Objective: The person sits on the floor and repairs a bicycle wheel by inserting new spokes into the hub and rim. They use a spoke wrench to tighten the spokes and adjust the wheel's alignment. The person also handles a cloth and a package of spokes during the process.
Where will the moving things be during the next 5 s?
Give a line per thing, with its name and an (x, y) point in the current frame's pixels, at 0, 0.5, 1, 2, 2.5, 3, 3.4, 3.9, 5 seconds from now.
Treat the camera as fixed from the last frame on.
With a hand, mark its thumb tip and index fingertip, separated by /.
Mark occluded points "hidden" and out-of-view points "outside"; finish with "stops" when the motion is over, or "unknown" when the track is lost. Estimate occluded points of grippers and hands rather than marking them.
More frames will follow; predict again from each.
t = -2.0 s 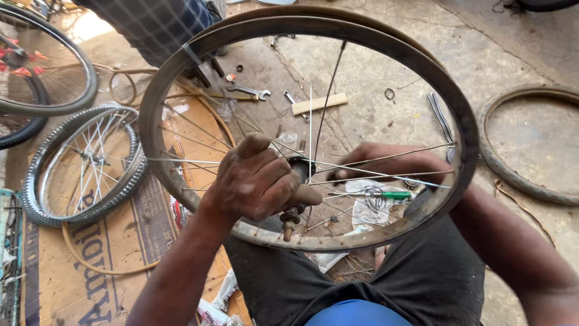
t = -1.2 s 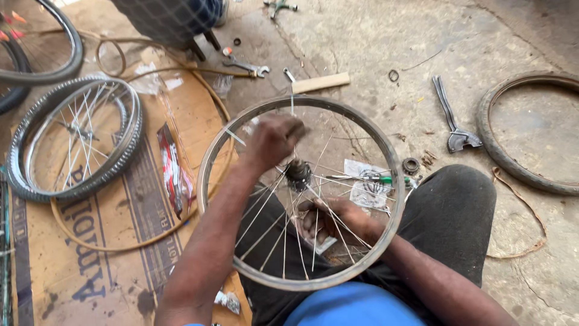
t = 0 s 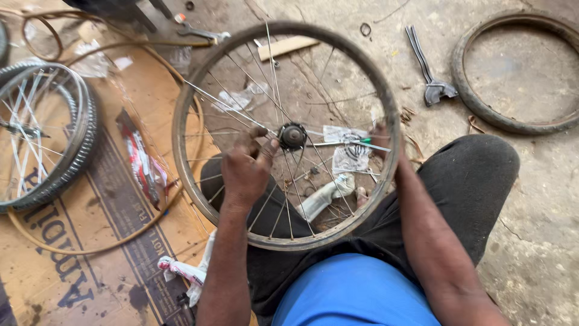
bicycle wheel with worn rim and black hub: (288, 136) (299, 122) (309, 131) (303, 114) (311, 116) (305, 122) (304, 127) stops
left hand: (275, 142)/(264, 132) (276, 131)/(269, 122) (287, 136)/(286, 127) (298, 130)/(288, 109) (304, 126)/(296, 110) (303, 167)/(292, 150) (299, 166)/(292, 156) (307, 171)/(306, 152) (302, 163)/(301, 158)
right hand: (369, 131)/(370, 136) (441, 92)/(438, 90) (412, 128)/(409, 127) (486, 119)/(479, 114) (332, 157)/(341, 139) (325, 162)/(329, 140) (325, 162)/(328, 142) (324, 167)/(327, 147) (318, 209)/(325, 202)

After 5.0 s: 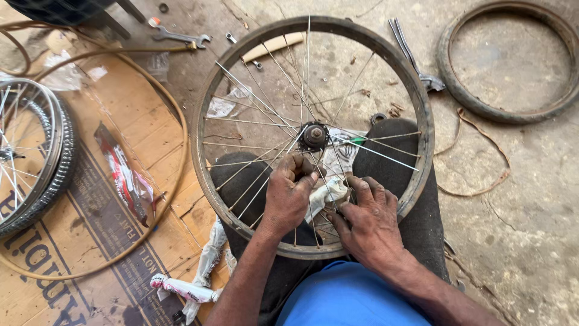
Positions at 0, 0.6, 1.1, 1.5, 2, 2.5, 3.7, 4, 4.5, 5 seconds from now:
bicycle wheel with worn rim and black hub: (314, 137) (315, 141) (316, 139) (306, 135) (299, 136) (303, 131) (294, 147) (303, 151) (268, 149) (273, 143)
printed plastic packet of spokes: (326, 195) (326, 195) (326, 195) (326, 195) (326, 195) (326, 195) (326, 195) (326, 195) (382, 183) (440, 171)
left hand: (314, 174)/(312, 168) (316, 177)/(313, 172) (316, 177)/(318, 172) (313, 173)/(308, 161) (365, 188)/(369, 176) (357, 187)/(363, 164) (416, 214)/(408, 205) (411, 218)/(403, 203) (388, 202)/(384, 184) (385, 199)/(381, 194)
right hand: (332, 220)/(339, 211) (334, 223)/(343, 188) (356, 199)/(350, 196) (370, 190)/(365, 179) (370, 180)/(363, 180) (378, 174)/(368, 159) (457, 155)/(449, 145) (405, 166)/(403, 163) (353, 200)/(353, 203) (434, 183)/(436, 179)

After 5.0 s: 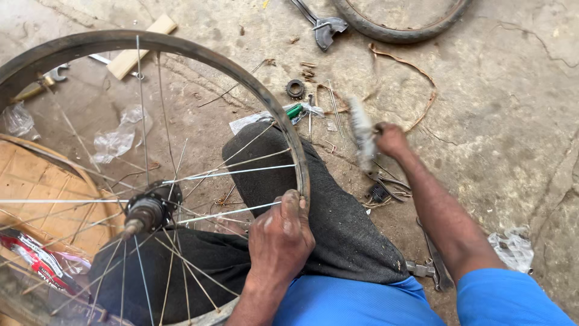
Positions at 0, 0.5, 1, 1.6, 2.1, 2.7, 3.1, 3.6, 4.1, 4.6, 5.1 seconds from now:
bicycle wheel with worn rim and black hub: (145, 195) (146, 172) (154, 175) (142, 180) (144, 181) (149, 183) (148, 184) (195, 179) (213, 199) (191, 184) (200, 187)
printed plastic packet of spokes: (363, 134) (380, 129) (409, 127) (411, 122) (396, 100) (409, 91) (421, 75) (421, 97) (434, 126) (466, 147) (444, 154)
left hand: (303, 201)/(297, 196) (296, 196)/(290, 190) (298, 189)/(293, 183) (295, 183)/(289, 178) (298, 188)/(290, 181) (297, 192)/(290, 184) (295, 195)/(291, 184) (313, 179)/(309, 180) (311, 200)/(304, 196) (312, 204)/(300, 190) (334, 213)/(322, 198)
right hand: (372, 136)/(374, 129) (369, 114)/(373, 105) (404, 115)/(408, 111) (425, 110)/(431, 110) (399, 131)/(398, 135) (389, 125)/(393, 121) (402, 103)/(404, 117) (374, 111)/(389, 112) (397, 121)/(417, 118) (410, 116)/(415, 120) (405, 118)/(418, 128)

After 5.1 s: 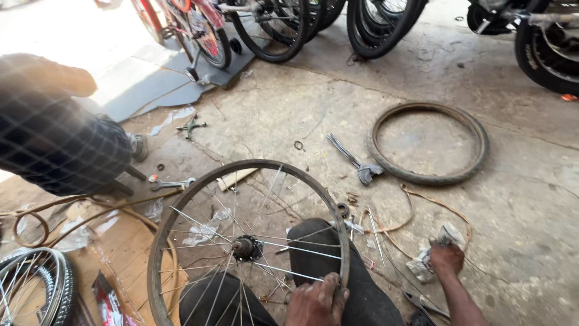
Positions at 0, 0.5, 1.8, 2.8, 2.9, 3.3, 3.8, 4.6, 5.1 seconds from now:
bicycle wheel with worn rim and black hub: (247, 254) (245, 260) (231, 257) (235, 255) (235, 252) (233, 258) (231, 255) (236, 254) (237, 258)
printed plastic packet of spokes: (436, 252) (445, 252) (462, 261) (458, 243) (446, 225) (431, 225) (401, 207) (405, 209) (413, 198)
left hand: (346, 296)/(337, 281) (342, 298)/(332, 280) (325, 306)/(316, 294) (327, 312)/(320, 295) (328, 311)/(320, 296) (328, 308)/(321, 292) (330, 309)/(320, 295) (333, 314)/(324, 298) (322, 298)/(316, 298)
right hand: (429, 234)/(445, 246) (432, 235)/(443, 244) (435, 291)/(462, 276) (457, 245)/(481, 240) (445, 231)/(451, 229) (438, 224)/(440, 224) (443, 222)/(442, 227) (443, 252)/(451, 238) (453, 238)/(449, 234)

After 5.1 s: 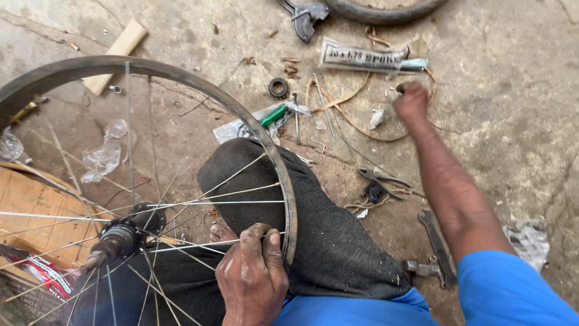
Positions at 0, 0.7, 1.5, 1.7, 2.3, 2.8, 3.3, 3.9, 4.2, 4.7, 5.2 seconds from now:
bicycle wheel with worn rim and black hub: (134, 225) (144, 200) (187, 181) (197, 178) (149, 189) (163, 185) (158, 181) (152, 182) (154, 177) (158, 177) (161, 176)
small plastic bag of spoke nipples: (376, 119) (380, 138) (374, 134) (370, 136) (365, 130) stops
left hand: (274, 230)/(267, 228) (269, 203)/(261, 194) (298, 194)/(293, 188) (298, 195)/(294, 189) (283, 239)/(279, 237) (272, 224)/(271, 217) (278, 251)/(281, 235) (279, 262)/(282, 251) (277, 259)/(282, 246) (280, 261)/(282, 244) (281, 250)/(286, 250)
right hand: (406, 92)/(402, 89) (381, 133)/(377, 123) (381, 121)/(376, 120) (380, 119)/(376, 115) (378, 118)/(381, 112) (368, 107)/(373, 107) (371, 223)/(369, 210) (313, 255)/(318, 252) (316, 251)/(322, 247) (315, 249)/(322, 244) (311, 245)/(313, 239)

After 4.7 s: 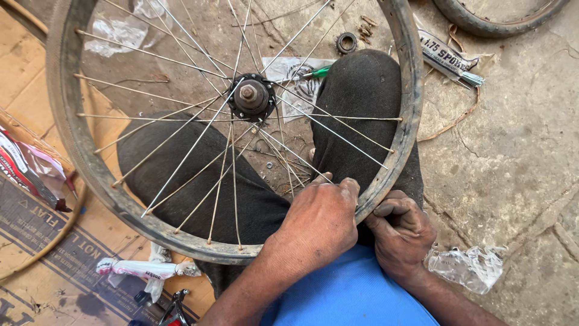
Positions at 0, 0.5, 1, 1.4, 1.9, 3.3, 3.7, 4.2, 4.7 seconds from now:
bicycle wheel with worn rim and black hub: (240, 92) (245, 93) (245, 92) (250, 90) (251, 97) (265, 102) (270, 104) (266, 86) (245, 89)
left hand: (342, 212)/(345, 198) (352, 202)/(350, 204) (352, 199)/(348, 201) (349, 196)/(347, 191) (350, 188)/(341, 186) (357, 189)/(343, 183) (319, 212)/(308, 211) (298, 204)/(290, 196) (296, 209)/(285, 201)
right hand: (369, 212)/(379, 209) (362, 209)/(366, 204) (363, 211)/(362, 203) (361, 208)/(363, 201) (357, 204)/(356, 193) (403, 171)/(401, 162) (387, 87)/(377, 74) (350, 98)/(342, 91) (312, 123)/(309, 117)

